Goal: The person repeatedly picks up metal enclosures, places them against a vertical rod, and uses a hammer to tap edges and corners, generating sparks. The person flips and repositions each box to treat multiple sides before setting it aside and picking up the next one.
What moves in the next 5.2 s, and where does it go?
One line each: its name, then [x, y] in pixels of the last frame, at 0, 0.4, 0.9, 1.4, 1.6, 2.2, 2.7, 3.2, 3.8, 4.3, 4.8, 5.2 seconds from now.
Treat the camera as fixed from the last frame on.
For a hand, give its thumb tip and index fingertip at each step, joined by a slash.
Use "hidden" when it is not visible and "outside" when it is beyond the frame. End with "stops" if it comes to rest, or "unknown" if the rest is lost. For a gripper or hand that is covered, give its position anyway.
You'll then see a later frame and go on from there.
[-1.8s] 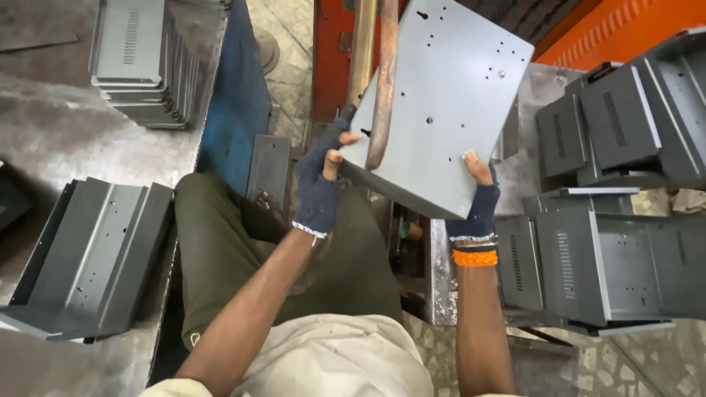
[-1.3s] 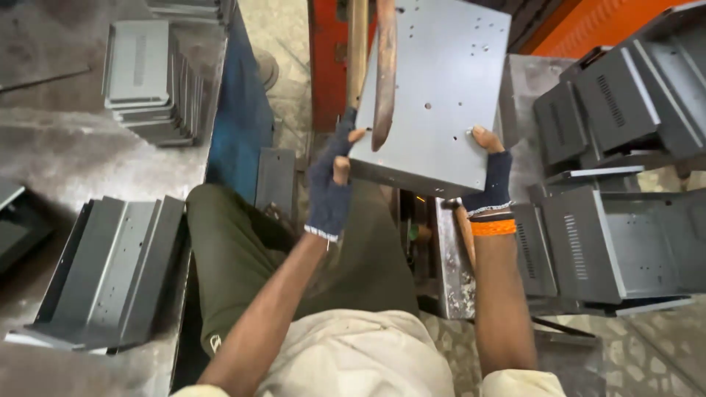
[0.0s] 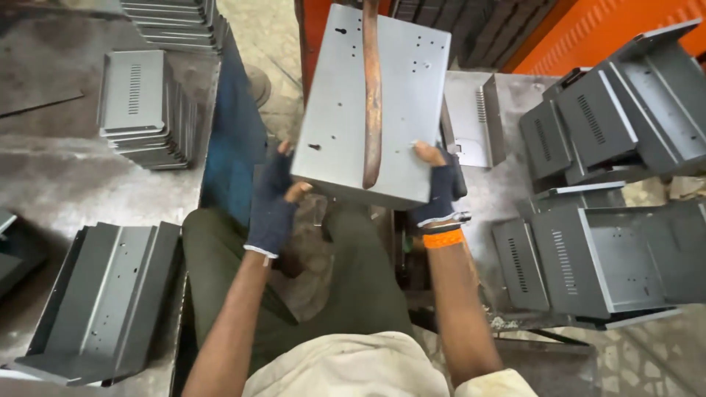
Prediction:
grey sheet-metal enclosure: [373, 105] [350, 103] [380, 150] [390, 177] [425, 161] [429, 162] [428, 162] [423, 154] [423, 199] [368, 238] [277, 140] [280, 139]
left hand: [315, 182]/[286, 138] [285, 169]/[265, 137] [340, 180]/[303, 163] [359, 165]/[339, 123] [356, 183]/[340, 131] [353, 187]/[342, 142] [351, 196]/[337, 147] [351, 175]/[335, 132] [276, 174]/[314, 165] [294, 197]/[305, 222] [333, 151]/[322, 153] [341, 145]/[322, 145]
right hand: [419, 154]/[410, 142] [397, 147]/[398, 130] [424, 173]/[425, 163] [386, 141]/[394, 145] [392, 144]/[400, 148] [385, 143]/[397, 149] [390, 151]/[396, 150] [384, 136]/[391, 133] [381, 175]/[396, 190] [452, 206]/[417, 207] [360, 199]/[381, 146] [356, 201]/[373, 159]

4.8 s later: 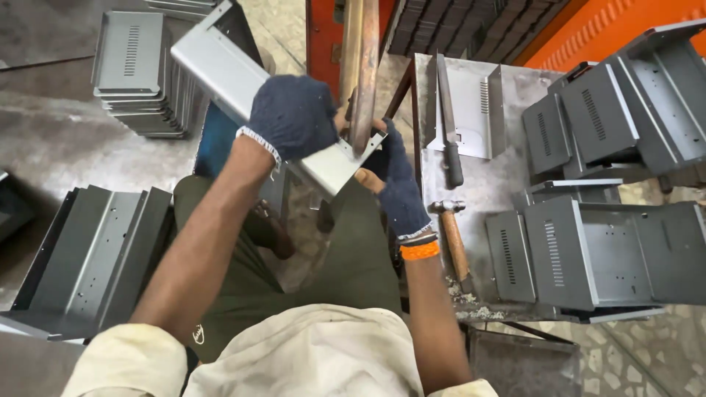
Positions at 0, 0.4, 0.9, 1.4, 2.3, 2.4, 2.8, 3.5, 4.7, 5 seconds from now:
grey sheet-metal enclosure: [276, 105] [279, 103] [278, 100] [274, 92] [284, 103] [288, 104] [265, 179] [295, 207] [394, 253] [614, 285]
ball-peen hammer with wooden handle: [453, 240] [453, 240] [453, 240] [453, 240] [453, 240] [453, 240] [461, 251] [418, 277] [450, 225] [450, 225]
left hand: [332, 120]/[321, 122] [340, 115]/[321, 114] [338, 111]/[322, 110] [334, 112]/[327, 106] [346, 114]/[337, 111] [345, 121]/[333, 119] [324, 164]/[311, 171] [335, 171]/[331, 189] [441, 237]/[421, 257] outside/[652, 371]
right hand: [356, 169]/[380, 118] [352, 170]/[371, 130] [356, 167]/[376, 124] [373, 145]/[380, 111] [384, 140]/[381, 133] [375, 150]/[375, 140] [427, 193]/[447, 185] [410, 257]/[409, 259] [493, 217]/[471, 218] outside

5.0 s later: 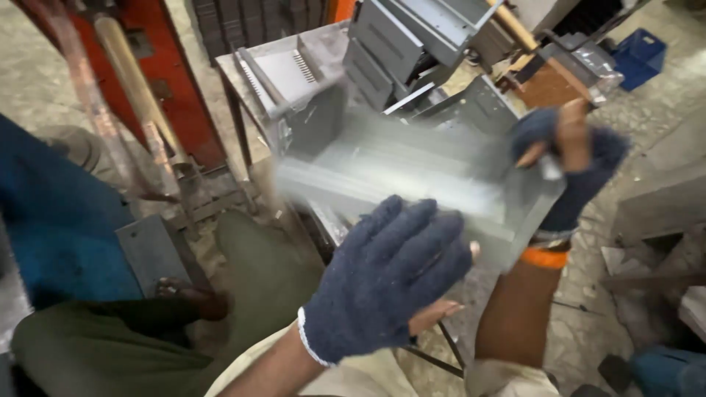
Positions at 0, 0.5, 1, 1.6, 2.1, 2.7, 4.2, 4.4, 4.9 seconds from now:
grey sheet-metal enclosure: [419, 176] [461, 127] [241, 183] stops
grey sheet-metal enclosure: outside outside outside outside outside [62, 207] [151, 173] [158, 167] [169, 160]
grey vented end plate: outside outside outside outside outside outside [120, 257] [133, 252] [121, 238]
left hand: [462, 296]/[457, 233] [387, 252]/[396, 219] [204, 227]/[201, 232] outside outside outside [116, 271]/[149, 261] [118, 256]/[166, 251] [101, 239]/[152, 234]
right hand: [558, 122]/[541, 133] [533, 128]/[522, 152] [262, 212]/[268, 207] outside outside [94, 245]/[140, 194] [174, 220]/[183, 206] [188, 233]/[186, 217] [192, 217]/[190, 199]

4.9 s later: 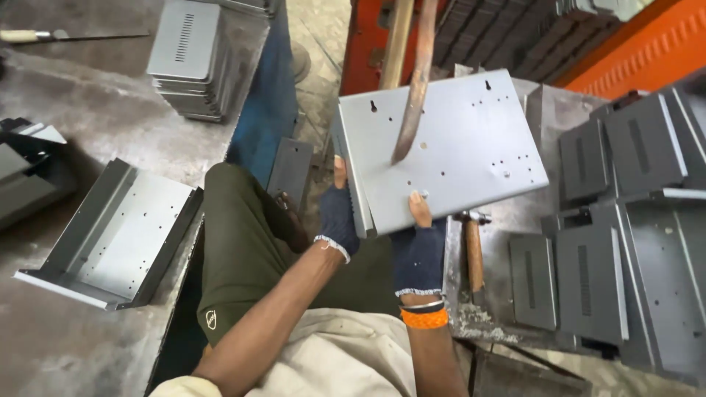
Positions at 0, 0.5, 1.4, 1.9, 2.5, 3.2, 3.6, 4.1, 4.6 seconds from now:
grey sheet-metal enclosure: [441, 149] [453, 131] [473, 105] [473, 117] [459, 137] [471, 124] [477, 121] [476, 104] [460, 103]
grey vented end plate: [351, 171] [355, 160] [373, 124] [379, 129] [409, 209] [420, 205] [418, 207] [448, 194] [425, 194]
left hand: [339, 162]/[358, 179] [384, 220]/[340, 150] [392, 191]/[361, 111] [383, 177]/[367, 117] [360, 151]/[380, 132] [373, 149]/[391, 136] [377, 156]/[391, 144] [423, 180]/[404, 131] [394, 177]/[370, 119]
right hand: [416, 199]/[416, 181] [420, 195]/[426, 172] [434, 157]/[433, 147] [444, 161]/[446, 152] [478, 182]/[477, 173] [489, 174]/[496, 162] [487, 183]/[488, 166] [518, 151]/[511, 143] [496, 153]/[493, 144]

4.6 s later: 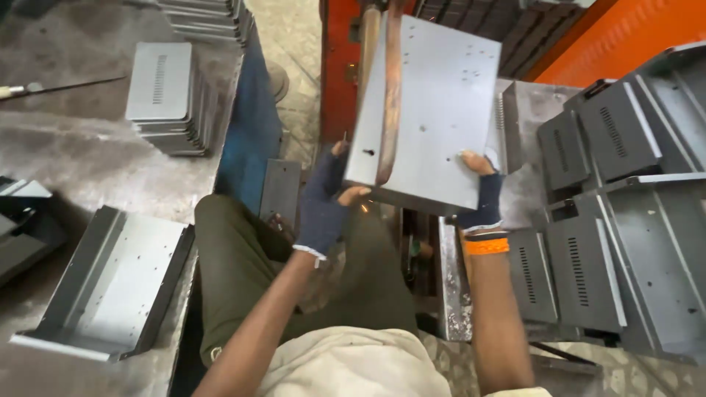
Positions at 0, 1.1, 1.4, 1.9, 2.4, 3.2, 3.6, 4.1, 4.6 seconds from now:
grey sheet-metal enclosure: [425, 112] [377, 101] [405, 148] [397, 184] [446, 162] [447, 154] [444, 162] [405, 222] [401, 227]
grey vented end plate: [408, 202] [345, 175] [377, 214] [365, 212] [357, 183] [359, 175] [358, 182] [342, 227] [401, 227]
left hand: [375, 190]/[344, 137] [304, 160]/[291, 130] [361, 186]/[316, 154] [371, 169]/[351, 127] [370, 192]/[357, 142] [370, 176]/[361, 133] [346, 153]/[364, 125] [266, 187]/[295, 176] [323, 205]/[335, 219]
right hand: [471, 153]/[467, 145] [425, 154]/[416, 141] [441, 174]/[454, 163] [395, 144]/[403, 152] [406, 151]/[414, 154] [411, 143]/[413, 144] [414, 147]/[418, 150] [410, 183]/[415, 207] [481, 223]/[468, 215]

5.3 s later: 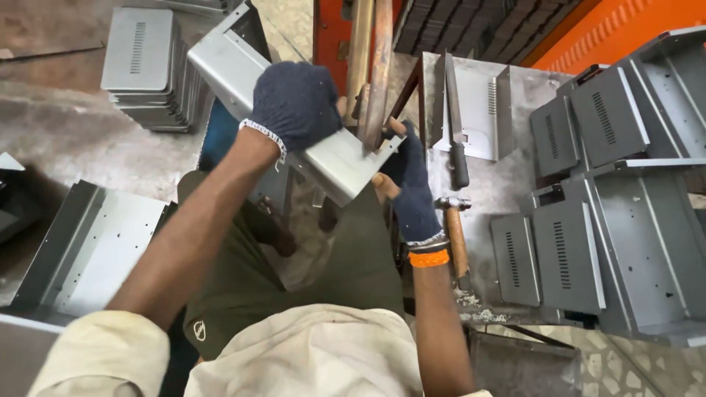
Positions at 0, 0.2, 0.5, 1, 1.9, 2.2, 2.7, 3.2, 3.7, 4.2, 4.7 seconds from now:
grey sheet-metal enclosure: [289, 110] [288, 99] [283, 101] [283, 109] [300, 95] [295, 108] [306, 205] [376, 203] [379, 199] [324, 199] [350, 219]
grey vented end plate: [373, 171] [373, 163] [372, 162] [372, 172] [386, 155] [381, 172] [384, 206] [395, 197] [397, 191] [403, 197] [438, 248]
ball-peen hammer with wooden handle: [456, 237] [456, 237] [456, 237] [456, 237] [456, 237] [456, 237] [456, 229] [419, 324] [381, 303] [433, 316] [479, 242]
left hand: [337, 103]/[327, 107] [332, 94]/[321, 96] [331, 91]/[319, 94] [330, 101]/[321, 102] [343, 97]/[333, 90] [351, 103]/[328, 108] [315, 167]/[301, 190] [328, 187]/[324, 205] [329, 182]/[326, 204] [329, 168]/[323, 191] [385, 199]/[371, 228]
right hand: [368, 181]/[392, 123] [365, 169]/[387, 121] [365, 167]/[387, 123] [366, 177]/[387, 135] [396, 144]/[400, 117] [398, 154]/[397, 132] [449, 219]/[456, 217] [391, 304]/[415, 285] [356, 278]/[358, 264] [412, 255]/[407, 266] [460, 222]/[470, 212]

